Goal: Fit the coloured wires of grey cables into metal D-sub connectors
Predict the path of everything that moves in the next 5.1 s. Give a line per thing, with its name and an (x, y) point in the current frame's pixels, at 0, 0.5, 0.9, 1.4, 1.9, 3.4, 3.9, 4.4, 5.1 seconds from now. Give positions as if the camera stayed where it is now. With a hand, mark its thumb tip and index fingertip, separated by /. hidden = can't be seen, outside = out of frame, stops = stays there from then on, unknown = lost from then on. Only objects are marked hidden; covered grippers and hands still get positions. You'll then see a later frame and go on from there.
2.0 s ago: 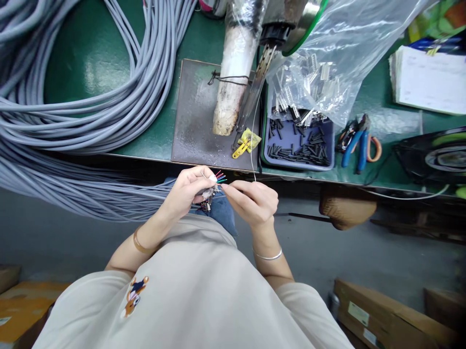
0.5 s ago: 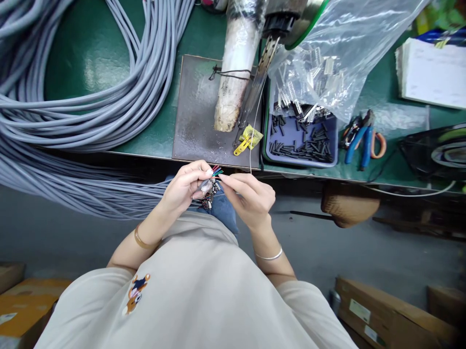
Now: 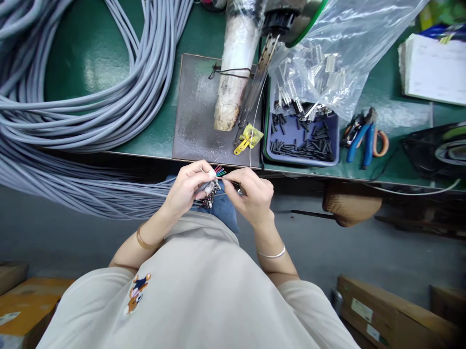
grey cable with coloured wires: (217, 174) (218, 176) (224, 178) (225, 176) (234, 223) (224, 168) (227, 166) (230, 176) (226, 169)
metal D-sub connector: hidden hidden hidden hidden hidden (316, 126) (253, 160) (238, 163) (234, 167)
thin silver solder wire: (250, 150) (252, 153) (261, 128) (259, 123) (293, 150) (279, 97) (255, 119) hidden hidden
left hand: (218, 175)/(209, 179) (219, 178)/(212, 181) (226, 179)/(224, 184) (226, 178)/(220, 183) (239, 217)/(243, 234) (229, 168)/(219, 171) (231, 167)/(222, 171) (234, 178)/(227, 179) (231, 173)/(223, 174)
right hand: (224, 179)/(221, 183) (224, 182)/(219, 181) (229, 178)/(230, 184) (230, 175)/(227, 169) (313, 186)/(319, 171) (312, 134)/(316, 144) (256, 162)/(263, 170) (240, 169)/(246, 174) (242, 174)/(238, 174)

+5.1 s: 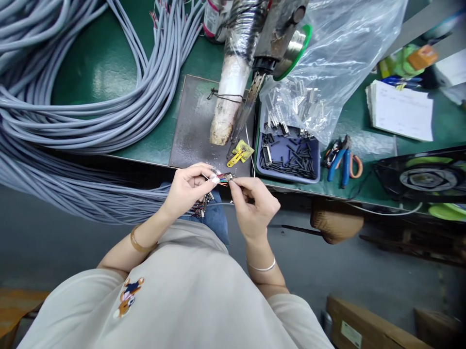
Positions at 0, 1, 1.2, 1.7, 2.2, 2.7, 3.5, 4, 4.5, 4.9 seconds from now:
grey cable with coloured wires: (218, 178) (212, 172) (216, 173) (222, 175) (223, 164) (223, 162) (224, 167) (224, 162) (224, 160) (223, 166)
metal D-sub connector: (226, 177) (244, 179) (241, 181) (242, 169) (233, 163) (232, 160) (232, 163) (232, 160) (232, 159) (230, 164)
thin silver solder wire: hidden (256, 136) (262, 144) (249, 141) (245, 139) (247, 137) (247, 139) (246, 135) (244, 137) (247, 139)
left hand: (223, 183)/(215, 183) (214, 174)/(207, 177) (219, 175)/(212, 176) (224, 176)/(217, 179) (227, 166)/(220, 172) (226, 166)/(217, 169) (228, 168)/(219, 172) (224, 166)/(221, 169) (224, 164)/(221, 169) (224, 169)/(220, 173)
right hand: (233, 184)/(229, 185) (248, 183)/(254, 192) (246, 186)/(250, 196) (248, 179)/(247, 179) (237, 174)/(238, 179) (236, 171)/(236, 175) (237, 172)/(239, 177) (235, 171)/(237, 176) (233, 170)/(235, 174) (234, 173)/(234, 178)

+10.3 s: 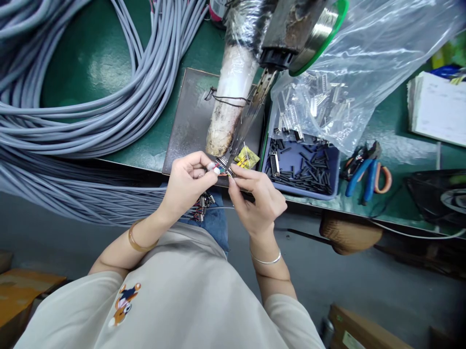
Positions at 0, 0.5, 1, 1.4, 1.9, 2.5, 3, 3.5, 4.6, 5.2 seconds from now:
grey cable with coloured wires: (218, 171) (219, 174) (211, 186) (207, 196) (213, 198) (214, 190) (217, 174) (219, 173) (216, 171) (214, 192)
metal D-sub connector: (225, 167) (224, 171) (223, 186) (206, 188) (212, 187) (217, 178) (225, 169) (226, 167) (224, 168) (227, 197)
thin silver solder wire: hidden hidden (261, 146) (247, 152) (255, 150) (244, 150) (253, 137) (250, 139) (252, 133) (251, 135)
left hand: (223, 173)/(212, 175) (223, 177)/(213, 179) (215, 191)/(211, 188) (212, 199)/(205, 194) (218, 202)/(219, 206) (220, 195)/(211, 193) (216, 178)/(216, 181) (220, 178)/(216, 180) (219, 176)/(212, 179) (227, 203)/(212, 196)
right hand: (230, 179)/(230, 185) (226, 184)/(226, 192) (256, 193)/(253, 189) (221, 193)/(213, 189) (224, 200)/(221, 204) (228, 193)/(230, 195) (232, 185)/(231, 190) (232, 181)/(233, 185) (229, 182)/(231, 189) (228, 203)/(231, 207)

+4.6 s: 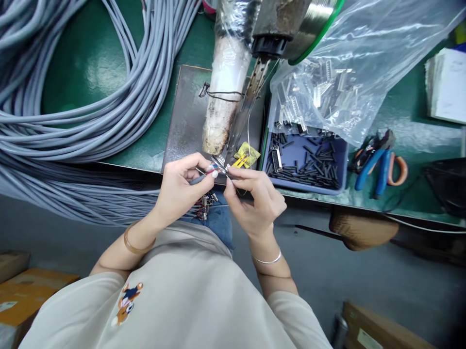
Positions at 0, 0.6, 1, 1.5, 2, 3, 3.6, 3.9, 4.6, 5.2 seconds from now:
grey cable with coloured wires: (214, 170) (211, 192) (212, 212) (207, 192) (211, 187) (210, 180) (215, 170) stops
metal D-sub connector: (221, 166) (225, 196) (228, 205) (217, 188) (219, 180) (217, 173) (224, 166) stops
thin silver solder wire: (248, 129) (248, 131) (250, 140) (250, 151) (249, 139) (251, 136) (251, 132) stops
left hand: (217, 175)/(210, 178) (225, 202)/(210, 195) (217, 218)/(212, 218) (214, 197)/(200, 193) (212, 191)/(209, 187) (218, 186)/(204, 186) (222, 174)/(208, 176) stops
right hand: (228, 180)/(229, 188) (227, 202)/(231, 206) (231, 192)/(238, 198) (268, 206)/(279, 199) (223, 196)/(222, 201) (224, 194)/(225, 198) (231, 184)/(231, 190) (231, 184)/(231, 190) (233, 182)/(231, 187) (230, 180)/(230, 186)

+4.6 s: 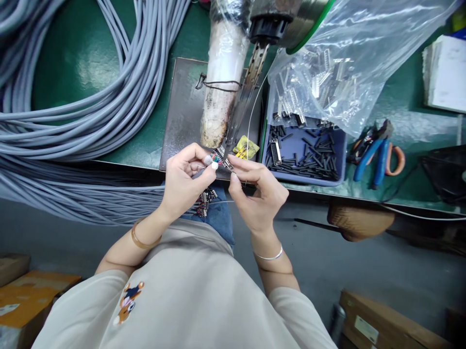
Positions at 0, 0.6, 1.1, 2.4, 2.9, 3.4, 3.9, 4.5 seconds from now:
grey cable with coloured wires: (215, 161) (216, 162) (216, 162) (212, 196) (223, 206) (222, 205) (221, 199) (216, 193)
metal D-sub connector: (224, 159) (224, 159) (226, 161) (226, 188) (238, 201) (237, 200) (234, 191) (226, 186)
thin silver solder wire: (249, 124) (249, 123) (248, 121) hidden (300, 128) (293, 135) (306, 150) (257, 163)
small black heat-shrink sleeve: hidden hidden hidden hidden hidden (285, 158) (322, 162) (230, 198)
left hand: (224, 164)/(209, 168) (223, 168)/(210, 170) (225, 167)/(211, 169) (211, 202)/(209, 194) (212, 211)/(219, 218) (211, 213)/(221, 219) (212, 207)/(223, 212) (219, 201)/(224, 203)

